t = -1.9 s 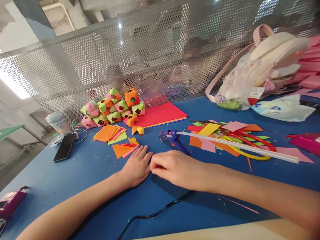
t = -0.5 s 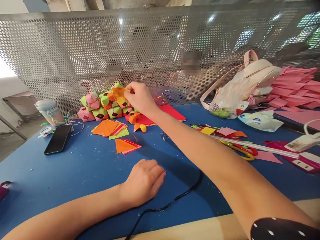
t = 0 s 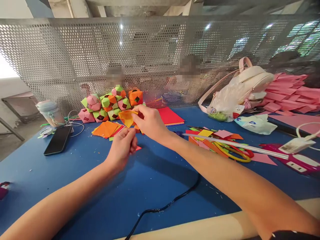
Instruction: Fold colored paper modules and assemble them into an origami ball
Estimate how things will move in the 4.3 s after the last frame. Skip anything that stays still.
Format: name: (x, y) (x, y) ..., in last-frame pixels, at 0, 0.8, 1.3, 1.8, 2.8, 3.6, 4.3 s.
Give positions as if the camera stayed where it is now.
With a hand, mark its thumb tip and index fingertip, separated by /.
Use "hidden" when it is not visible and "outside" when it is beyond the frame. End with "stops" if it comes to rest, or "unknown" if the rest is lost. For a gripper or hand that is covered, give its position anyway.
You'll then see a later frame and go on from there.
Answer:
yellow folded paper module: (127, 118) (138, 132) stops
small orange-topped stack of paper squares: (137, 148) (137, 148) (137, 148) (137, 148) (130, 148) (129, 148) (127, 143)
left hand: (138, 128)/(139, 134) (166, 186)/(172, 191) (157, 154)/(158, 165) (168, 165)/(173, 177) (125, 144)/(130, 144) (126, 149)/(132, 144) (122, 141)/(126, 141)
right hand: (133, 113)/(132, 114) (142, 134)/(142, 133) (161, 158)/(154, 158) (164, 161)/(167, 167) (163, 159)/(161, 162) (135, 144)/(134, 148) (147, 143)/(147, 146)

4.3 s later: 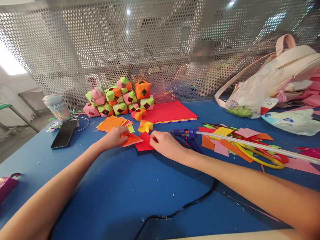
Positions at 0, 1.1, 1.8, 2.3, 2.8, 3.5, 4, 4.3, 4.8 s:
small orange-topped stack of paper squares: (131, 139) (124, 135) stops
red paper square: (145, 142) (164, 160) (155, 159) (155, 163) (155, 165) (156, 165) (165, 160) (165, 161) (164, 166)
left hand: (126, 137)/(130, 138) (157, 153)/(155, 139) (152, 154)/(153, 141) (153, 156)/(155, 142) (152, 158)/(156, 144) (154, 158)/(158, 142) (153, 158)/(159, 141) (151, 158)/(159, 145) (149, 155)/(155, 153)
right hand: (153, 140)/(153, 143) (168, 153)/(172, 156) (175, 142)/(180, 148) (174, 150)/(175, 152) (172, 152)/(171, 154) (173, 151)/(170, 154) (174, 156)/(167, 152) (173, 158)/(166, 154) (171, 160)/(166, 164)

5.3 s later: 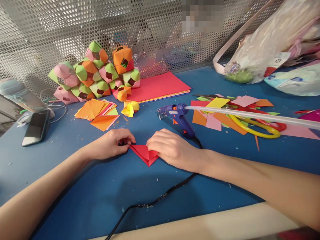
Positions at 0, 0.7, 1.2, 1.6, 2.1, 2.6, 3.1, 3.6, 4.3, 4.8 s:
left hand: (129, 146)/(135, 146) (127, 146)/(132, 149) (142, 161)/(150, 161) (142, 163)/(148, 165) (141, 163)/(148, 166) (145, 175)/(148, 170) (147, 164)/(147, 168) (148, 164)/(152, 154) (140, 152)/(129, 155) (128, 145)/(131, 149)
right hand: (153, 147)/(149, 153) (154, 151)/(154, 156) (153, 151)/(154, 155) (153, 151)/(154, 155) (156, 145)/(156, 150) (169, 144)/(159, 149) (171, 154)/(172, 164) (162, 151)/(158, 155) (169, 151)/(167, 158) (161, 155)/(162, 155)

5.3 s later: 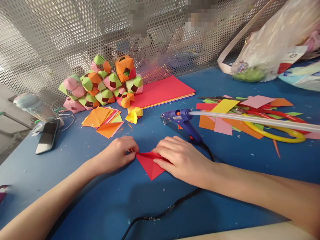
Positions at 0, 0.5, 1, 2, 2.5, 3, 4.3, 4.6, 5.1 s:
left hand: (134, 152)/(138, 156) (133, 152)/(137, 156) (134, 153)/(138, 156) (139, 153)/(135, 158) (153, 168)/(135, 161) (153, 168)/(137, 160) (154, 168)/(146, 167) (151, 169)/(146, 174) (139, 168)/(151, 148)
right hand: (155, 158)/(153, 155) (159, 161)/(154, 168) (158, 163)/(155, 168) (160, 163)/(160, 170) (161, 164)/(162, 169) (190, 163)/(195, 176) (173, 164)/(165, 165) (171, 165)/(171, 171) (169, 163)/(165, 157)

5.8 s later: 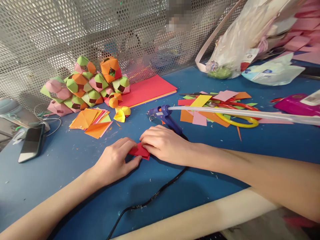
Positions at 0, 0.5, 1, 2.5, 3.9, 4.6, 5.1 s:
red paper square: (141, 151) (138, 147) (139, 150) (144, 160) (143, 162) (143, 161) (145, 164)
left hand: (138, 156)/(140, 151) (131, 146)/(131, 149) (130, 146)/(129, 142) (126, 154)/(134, 156) (122, 156)/(129, 160) (123, 156)/(130, 159) (138, 168)/(146, 164)
right hand: (145, 145)/(144, 149) (139, 147)/(135, 133) (149, 147)/(138, 132) (156, 147)/(149, 151) (157, 149)/(162, 161) (161, 152)/(165, 162) (155, 161)/(155, 164)

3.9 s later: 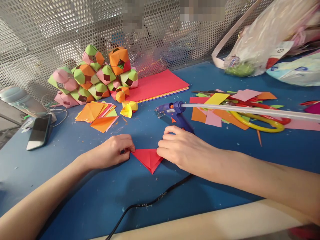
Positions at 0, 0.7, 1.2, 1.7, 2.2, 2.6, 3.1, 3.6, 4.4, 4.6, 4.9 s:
left hand: (127, 152)/(134, 156) (129, 151)/(135, 155) (144, 165)/(152, 161) (143, 165)/(151, 163) (144, 165)/(151, 163) (145, 166)/(151, 163) (137, 159)/(140, 159) (136, 154)/(140, 159) (141, 156)/(144, 161) (141, 156)/(146, 158) (141, 153)/(148, 155)
right hand: (165, 147)/(170, 159) (168, 151)/(173, 161) (162, 160)/(161, 162) (158, 163)/(161, 171) (161, 164)/(163, 172) (161, 165)/(164, 174) (162, 164)/(166, 173) (165, 167)/(170, 177) (170, 160)/(166, 169) (169, 166)/(163, 175) (176, 168)/(168, 179)

